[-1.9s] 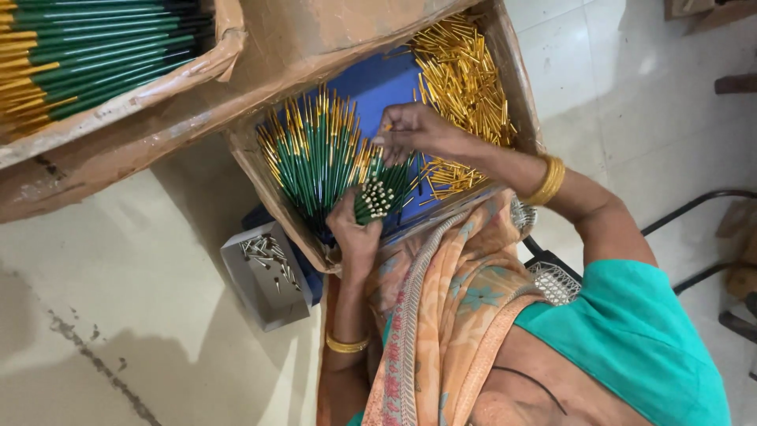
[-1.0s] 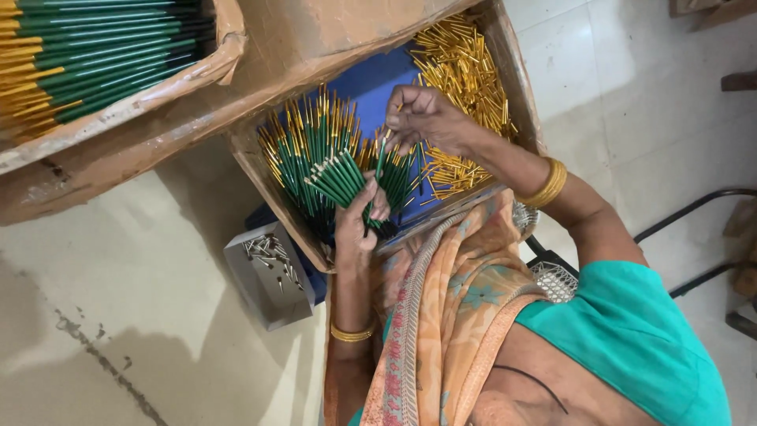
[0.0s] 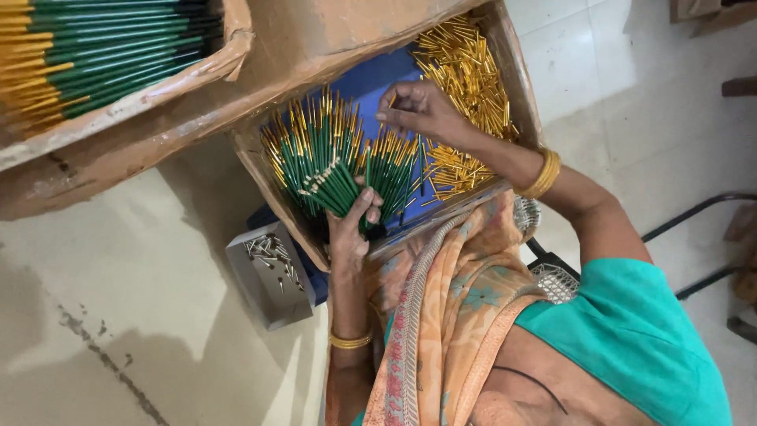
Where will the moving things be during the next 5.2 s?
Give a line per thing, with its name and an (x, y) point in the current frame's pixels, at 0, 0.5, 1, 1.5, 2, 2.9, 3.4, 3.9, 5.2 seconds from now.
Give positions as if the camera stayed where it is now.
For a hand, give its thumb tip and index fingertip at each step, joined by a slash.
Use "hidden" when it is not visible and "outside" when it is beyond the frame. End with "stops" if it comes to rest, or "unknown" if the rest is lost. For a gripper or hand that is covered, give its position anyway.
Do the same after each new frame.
bundle of green brush handles: (337, 193) (359, 193) (332, 197) (343, 184) (342, 206) (354, 197) (342, 202) (342, 185) (351, 176)
gold ferrule: (387, 112) (393, 131) hidden hidden hidden hidden hidden hidden hidden
left hand: (370, 190)/(366, 179) (380, 187)/(379, 178) (354, 199)/(352, 187) (372, 186)/(373, 177) (362, 206)/(359, 202) (377, 189)/(372, 179) (359, 203)/(355, 196) (369, 189)/(373, 175) (380, 183)/(381, 176)
right hand: (383, 113)/(386, 115) (386, 140)/(386, 145) (419, 59)/(417, 58) (390, 123)/(392, 127) (401, 61)/(414, 59) (385, 139)/(385, 141) (427, 72)/(425, 69) (395, 113)/(391, 119) (397, 122)/(398, 125)

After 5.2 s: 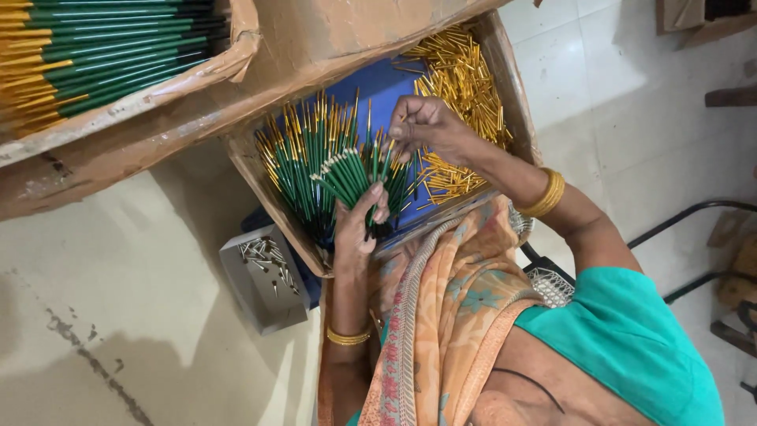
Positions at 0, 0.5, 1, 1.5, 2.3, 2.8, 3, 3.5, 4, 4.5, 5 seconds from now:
bundle of green brush handles: (348, 181) (346, 207) (345, 191) (358, 210) (343, 197) (348, 213) (340, 200) (347, 184) (353, 190) (338, 207) (346, 186)
left hand: (377, 187)/(378, 181) (362, 207)/(359, 203) (375, 195)/(378, 181) (368, 210)/(361, 201) (377, 198)/(375, 184) (363, 215)/(361, 204) (358, 203)/(345, 183) (374, 188)/(381, 175) (382, 189)/(380, 175) (357, 208)/(354, 195) (376, 189)/(381, 177)
right hand: (394, 128)/(395, 130) (408, 87)/(412, 96) (391, 129)/(392, 132) (376, 128)/(393, 112) (386, 143)/(389, 145) (401, 89)/(413, 96) (411, 62)/(417, 67) (398, 123)/(396, 124) (394, 138)/(396, 140) (386, 61)/(378, 50) (397, 124)/(396, 126)

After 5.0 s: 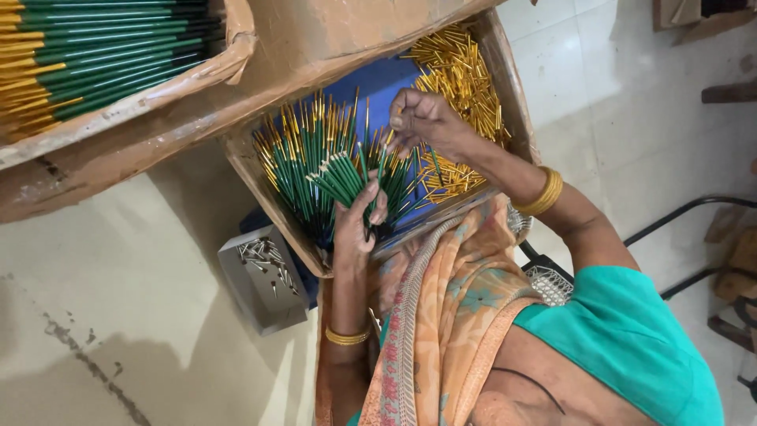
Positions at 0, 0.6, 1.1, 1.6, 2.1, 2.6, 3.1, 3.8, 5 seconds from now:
bundle of green brush handles: (343, 182) (344, 204) (343, 182) (356, 203) (337, 190) (340, 191) (359, 197) (341, 188) (331, 199)
left hand: (373, 186)/(378, 174) (361, 202)/(359, 192) (371, 186)/(376, 173) (370, 203)/(366, 196) (366, 193)/(367, 178) (367, 197)/(375, 183) (377, 193)/(379, 185) (368, 191)/(374, 175) (361, 199)/(365, 196)
right hand: (394, 120)/(392, 122) (402, 78)/(417, 84) (384, 135)/(384, 138) (395, 122)/(377, 107) (386, 124)/(384, 130) (391, 129)/(390, 132) (387, 143)/(388, 147) (390, 121)/(388, 120) (384, 110)/(381, 110)

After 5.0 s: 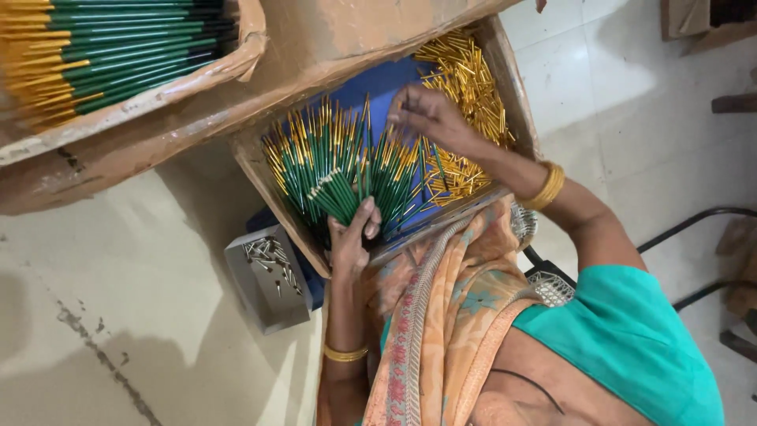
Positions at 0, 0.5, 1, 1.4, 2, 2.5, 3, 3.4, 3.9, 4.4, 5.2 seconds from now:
bundle of green brush handles: (339, 200) (361, 193) (322, 207) (331, 185) (359, 194) (346, 200) (353, 183) (355, 199) (332, 186) (355, 181) (340, 190)
left hand: (369, 201)/(373, 198) (387, 193)/(387, 183) (340, 203)/(340, 197) (360, 192)/(359, 177) (387, 190)/(386, 177) (363, 207)/(362, 195) (382, 190)/(384, 176) (365, 196)/(367, 195) (355, 187)/(347, 172) (380, 188)/(387, 176) (363, 192)/(366, 182)
right hand: (393, 114)/(390, 114) (393, 146)/(397, 147) (424, 71)/(415, 70) (407, 91)/(406, 94) (401, 139)/(402, 142) (417, 71)/(394, 64) (401, 130)/(402, 133) (415, 82)/(417, 93) (408, 55)/(401, 41) (405, 124)/(405, 129) (393, 91)/(392, 89)

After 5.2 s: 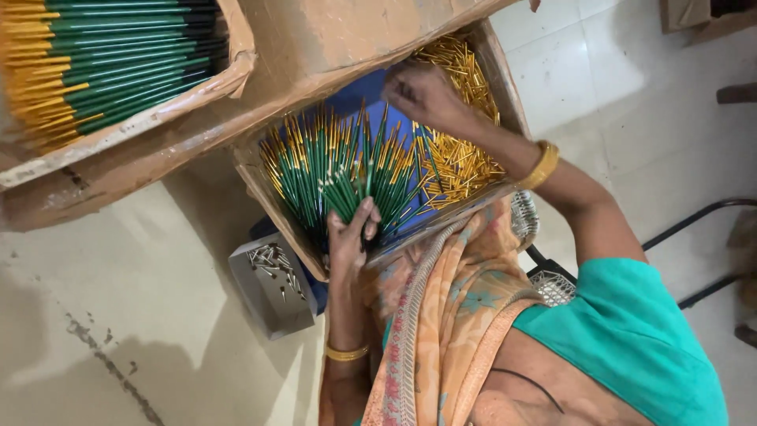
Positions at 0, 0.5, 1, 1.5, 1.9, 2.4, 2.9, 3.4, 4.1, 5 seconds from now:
bundle of green brush handles: (343, 199) (364, 204) (350, 205) (360, 183) (370, 204) (345, 202) (358, 200) (342, 211) (362, 197) (358, 186)
left hand: (365, 200)/(368, 190) (383, 198)/(383, 188) (363, 213)/(364, 201) (382, 191)/(386, 181) (374, 215)/(361, 194) (370, 206)/(369, 191) (380, 206)/(385, 192) (356, 217)/(359, 207) (384, 199)/(384, 189) (378, 194)/(383, 178)
right hand: (392, 100)/(391, 97) (390, 154)/(390, 157) (394, 79)/(404, 73) (398, 131)/(398, 132) (415, 113)/(420, 121) (389, 123)/(386, 120) (392, 161)/(394, 162) (421, 84)/(416, 77) (393, 162)/(392, 166) (398, 131)/(396, 129)

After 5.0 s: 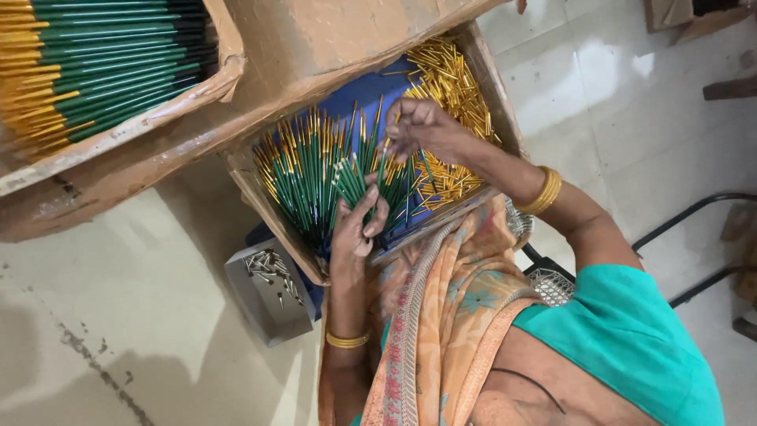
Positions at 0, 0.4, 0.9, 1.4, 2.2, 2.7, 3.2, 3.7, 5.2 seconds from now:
bundle of green brush handles: (352, 185) (353, 190) (342, 210) (344, 198) (399, 180) (353, 197) (350, 203) (343, 214) (340, 202)
left hand: (373, 192)/(377, 176) (380, 192)/(383, 179) (355, 212)/(357, 201) (368, 202)/(372, 186) (384, 192)/(397, 166) (374, 198)/(374, 179) (374, 203)/(384, 189) (352, 210)/(352, 195) (353, 206)/(352, 192)
right hand: (391, 129)/(389, 127) (393, 140)/(396, 140) (391, 79)/(403, 88) (383, 145)/(382, 149) (388, 78)/(393, 74) (386, 131)/(385, 133) (399, 137)/(398, 140) (406, 84)/(399, 76) (405, 70)/(394, 62)

